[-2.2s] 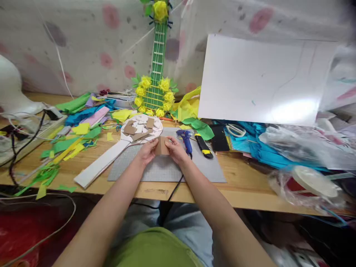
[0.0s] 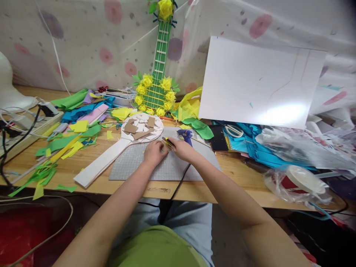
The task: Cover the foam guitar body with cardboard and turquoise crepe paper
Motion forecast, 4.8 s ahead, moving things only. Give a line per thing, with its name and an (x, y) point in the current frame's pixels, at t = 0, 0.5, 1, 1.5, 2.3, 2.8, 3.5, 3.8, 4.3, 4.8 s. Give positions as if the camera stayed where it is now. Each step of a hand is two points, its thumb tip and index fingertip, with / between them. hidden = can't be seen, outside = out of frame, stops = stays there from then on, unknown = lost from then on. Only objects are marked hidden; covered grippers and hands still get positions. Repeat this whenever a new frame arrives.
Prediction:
brown cardboard piece: (165, 147) (165, 147) (165, 147) (165, 147) (167, 145) (167, 146) (156, 136) (157, 139) (157, 137) (165, 148)
black and yellow utility knife: (170, 143) (168, 144) (168, 145) (168, 144) (179, 153) (211, 118) (206, 145) stops
blue hot glue gun: (187, 136) (187, 136) (187, 136) (187, 136) (187, 136) (187, 136) (186, 136) (188, 133) (180, 131) (186, 131)
left hand: (167, 150)/(165, 147) (168, 150)/(165, 148) (167, 150)/(165, 148) (168, 150)/(165, 148) (167, 151)/(164, 149) (168, 152)/(163, 144) (160, 139)/(151, 135) (156, 136)/(153, 135) (152, 134)/(159, 132) (161, 142)/(172, 143)
right hand: (172, 147)/(168, 140) (171, 147)/(167, 141) (171, 149)/(167, 141) (171, 148)/(167, 141) (184, 155)/(176, 149) (207, 125)/(209, 111) (191, 143)/(190, 134) (183, 137)/(186, 137) (173, 133)/(175, 134) (180, 135)/(181, 135)

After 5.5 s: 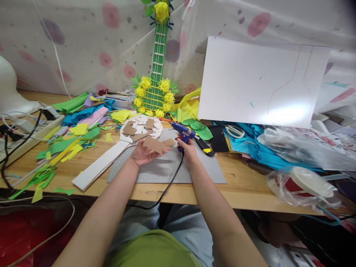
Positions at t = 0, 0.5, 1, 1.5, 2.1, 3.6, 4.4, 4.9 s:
brown cardboard piece: (154, 145) (150, 136) (151, 136) (152, 136) (155, 140) (154, 137) (155, 138) (146, 133)
blue hot glue gun: (184, 133) (175, 139) (173, 140) (176, 139) (176, 139) (175, 140) (176, 139) (182, 136)
left hand: (148, 136)/(164, 142) (147, 135)/(150, 132) (149, 136)/(151, 132) (149, 136)/(152, 132) (153, 139)/(153, 134) (151, 138)/(152, 133) (152, 138)/(153, 134) (142, 133)/(145, 129)
right hand: (178, 139)/(180, 136) (170, 142)/(171, 149) (169, 144)/(171, 150) (170, 142)/(175, 148) (171, 141)/(173, 147) (170, 145)/(174, 150) (171, 142)/(175, 148) (177, 138)/(178, 143)

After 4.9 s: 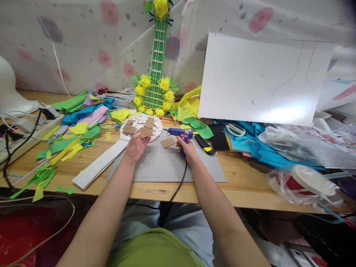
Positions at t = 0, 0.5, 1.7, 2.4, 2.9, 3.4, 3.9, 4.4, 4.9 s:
brown cardboard piece: (146, 132) (145, 135) (148, 137) (147, 137) (137, 131) (146, 135) (144, 135) (145, 137) (146, 138)
blue hot glue gun: (182, 134) (173, 138) (174, 137) (188, 134) (185, 135) stops
left hand: (141, 132)/(144, 128) (141, 135)/(141, 130) (145, 137)/(145, 132) (143, 137)/(144, 132) (144, 131)/(134, 125) (150, 135)/(139, 125) (144, 134)/(134, 125) (134, 135)/(135, 131) (142, 140)/(142, 134)
right hand: (177, 136)/(178, 142) (169, 143)/(169, 149) (169, 141)/(174, 148) (182, 135)/(186, 138) (178, 132)/(184, 131) (151, 139)/(147, 131) (149, 137)/(148, 134) (152, 140)/(150, 135) (153, 141)/(150, 136)

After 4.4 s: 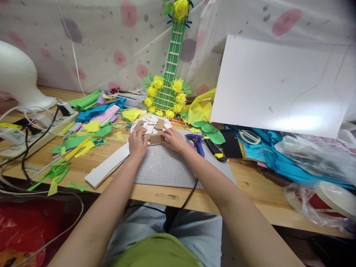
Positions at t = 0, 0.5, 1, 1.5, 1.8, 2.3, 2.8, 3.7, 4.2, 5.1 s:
left hand: (145, 136)/(146, 132) (152, 142)/(152, 135) stops

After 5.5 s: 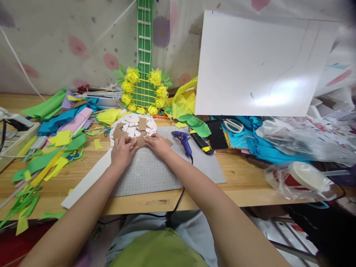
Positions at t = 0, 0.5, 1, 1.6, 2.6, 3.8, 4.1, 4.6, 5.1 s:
left hand: (137, 146)/(137, 141) (136, 146)/(136, 141) (136, 147)/(136, 141) (136, 147)/(136, 141) (135, 146)/(135, 139) (140, 146)/(144, 140) (140, 146)/(144, 140) (146, 145)/(145, 138) (149, 141)/(144, 136)

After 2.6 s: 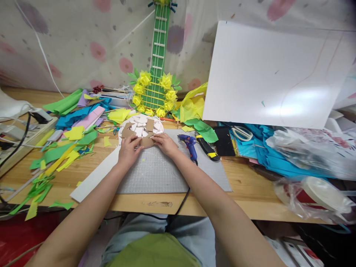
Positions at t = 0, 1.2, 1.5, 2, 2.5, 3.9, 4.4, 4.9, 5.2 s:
brown cardboard piece: (147, 142) (149, 141) (150, 142) (150, 140) (152, 141) hidden (147, 142) (146, 142) (139, 142)
left hand: (142, 146)/(142, 139) (146, 146)/(150, 140) (146, 146)/(151, 140) (152, 146)/(151, 139) (155, 142)/(151, 137) (156, 142)/(149, 137) (142, 137)/(138, 133) (130, 151)/(123, 136) (116, 148)/(113, 133)
right hand: (154, 143)/(150, 139) (154, 141)/(150, 141) (155, 141)/(152, 142) (156, 142)/(153, 143) (156, 142)/(153, 143) (156, 144)/(151, 140) (161, 143)/(153, 137) (159, 149)/(151, 143) (166, 147)/(158, 141)

